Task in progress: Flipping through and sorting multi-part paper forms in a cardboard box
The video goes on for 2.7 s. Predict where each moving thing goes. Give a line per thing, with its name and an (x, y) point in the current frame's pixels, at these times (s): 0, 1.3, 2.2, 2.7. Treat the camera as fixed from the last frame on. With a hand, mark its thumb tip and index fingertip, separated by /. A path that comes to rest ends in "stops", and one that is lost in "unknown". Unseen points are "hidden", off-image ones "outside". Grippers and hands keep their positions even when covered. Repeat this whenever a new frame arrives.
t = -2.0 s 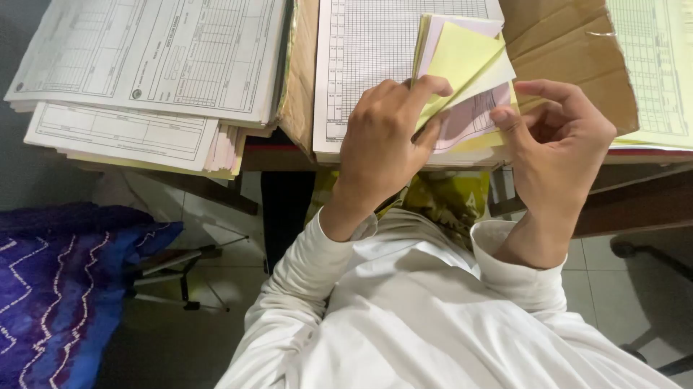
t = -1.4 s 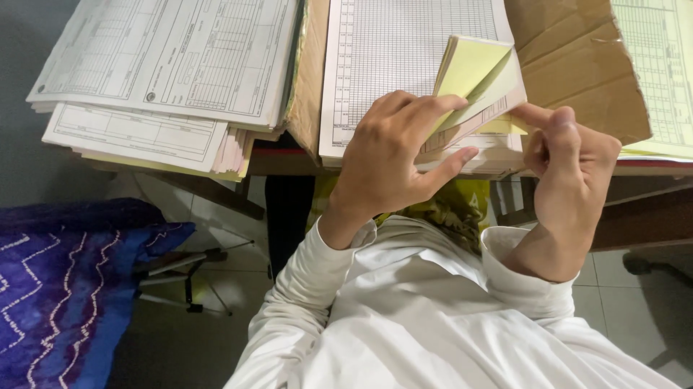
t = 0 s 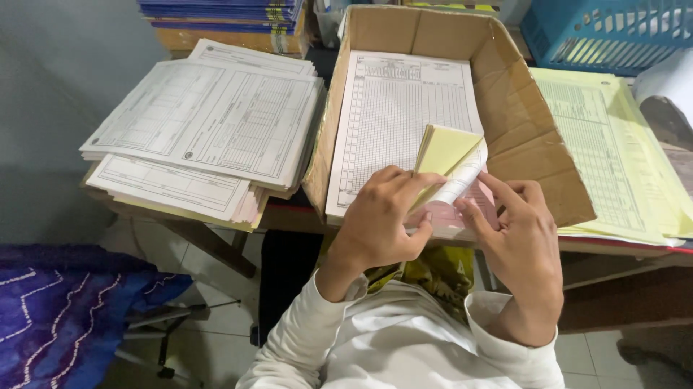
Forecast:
left hand: (426, 219)/(444, 181) (428, 189)/(431, 182) (447, 223)/(442, 185) (428, 188)/(424, 144)
right hand: (462, 204)/(480, 171) (492, 193)/(492, 201) (485, 181)/(494, 204) (485, 209)/(495, 178)

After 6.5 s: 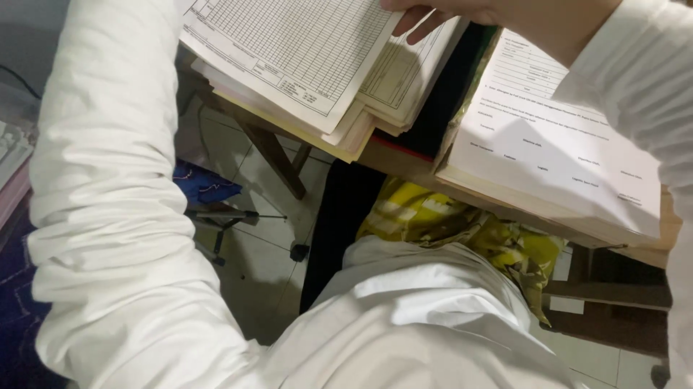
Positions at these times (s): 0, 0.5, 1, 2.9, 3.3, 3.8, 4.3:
batch of multi-part forms with grid top sheet: (292, 32) (311, 18) (316, 12) (324, 30) stops
right hand: (378, 7)/outside (384, 19)/(384, 1) (383, 28)/outside outside (690, 235)/outside (630, 236)/(632, 203) (634, 232)/(633, 206)

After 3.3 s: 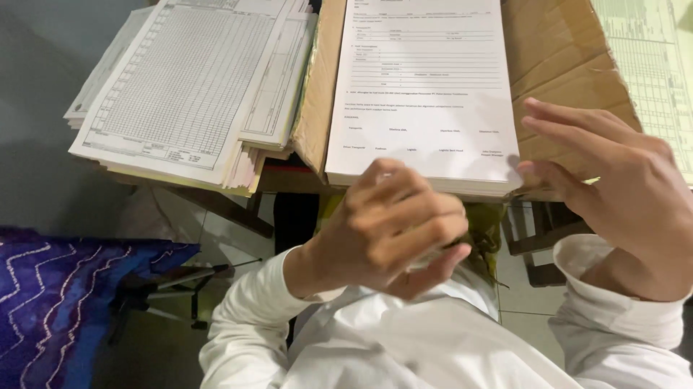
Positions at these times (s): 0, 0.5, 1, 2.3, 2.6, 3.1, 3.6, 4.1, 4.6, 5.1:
left hand: (463, 244)/(458, 236) (472, 186)/(459, 144) (464, 190)/(453, 148) (455, 157)/(440, 139) (456, 161)/(439, 139) (423, 123)/(420, 108) (471, 181)/(461, 140) (450, 147)/(430, 152) (414, 122)/(433, 105) (454, 151)/(451, 115)
right hand: (530, 161)/(525, 120) (498, 178)/(492, 148) (501, 173)/(494, 150) (487, 156)/(509, 114) (508, 158)/(510, 138) (496, 167)/(512, 149) (493, 172)/(482, 130) (493, 174)/(500, 153) (491, 181)/(478, 143) (490, 176)/(493, 145)

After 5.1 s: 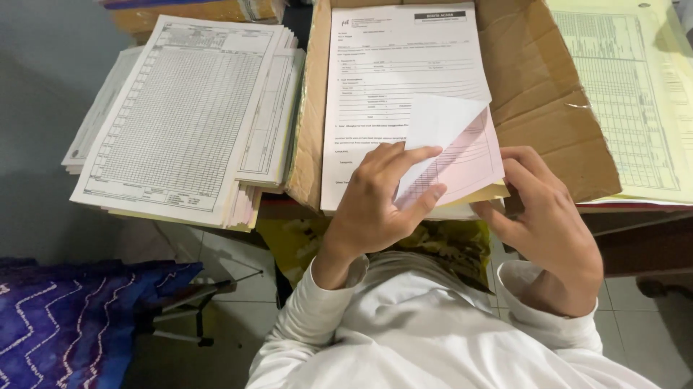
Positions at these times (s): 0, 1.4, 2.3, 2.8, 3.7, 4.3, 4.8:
batch of multi-part forms with black-header top sheet: (407, 99) (404, 117) (404, 121) (408, 113) (402, 117) (404, 122) (408, 122)
left hand: (443, 189)/(438, 153) (388, 159)/(396, 128) (402, 162)/(407, 137) (453, 205)/(451, 161) (426, 196)/(437, 166) (447, 215)/(440, 164) (445, 213)/(442, 167)
right hand: (479, 202)/(480, 173) (476, 198)/(477, 187) (484, 201)/(470, 185) (481, 164)/(480, 158) (456, 181)/(488, 125) (476, 195)/(485, 161) (486, 189)/(491, 126)

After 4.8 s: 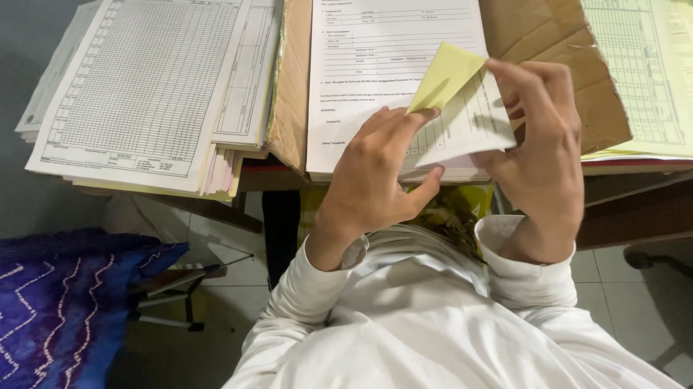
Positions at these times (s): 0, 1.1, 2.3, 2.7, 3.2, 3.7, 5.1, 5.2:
left hand: (440, 167)/(437, 115) (418, 149)/(432, 115) (427, 150)/(435, 118) (403, 130)/(414, 76) (404, 132)/(417, 84) (398, 137)/(428, 106) (404, 120)/(391, 134) (393, 117)/(392, 102)
right hand: (484, 141)/(492, 65) (453, 143)/(478, 79) (475, 116)/(504, 80) (480, 119)/(496, 90) (485, 147)/(508, 77) (462, 146)/(487, 78) (476, 147)/(474, 131) (475, 146)/(478, 131)

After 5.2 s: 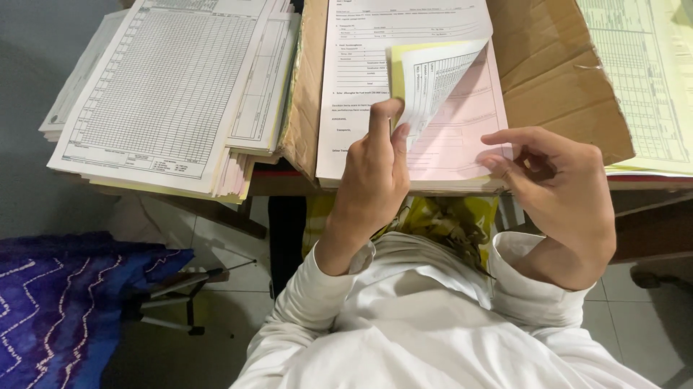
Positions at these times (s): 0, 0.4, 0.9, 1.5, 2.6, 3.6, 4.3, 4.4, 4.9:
left hand: (405, 129)/(405, 114) (415, 152)/(436, 134) (441, 175)/(440, 138) (414, 146)/(431, 91) (436, 173)/(444, 131) (433, 171)/(447, 133) (438, 175)/(444, 134) (440, 174)/(444, 133) (447, 173)/(441, 149)
right hand: (484, 159)/(487, 144) (482, 152)/(489, 140) (494, 142)/(500, 125) (483, 173)/(491, 109) (467, 154)/(500, 102) (497, 141)/(500, 141) (501, 139)/(508, 162) (498, 138)/(510, 166) (491, 138)/(508, 168)

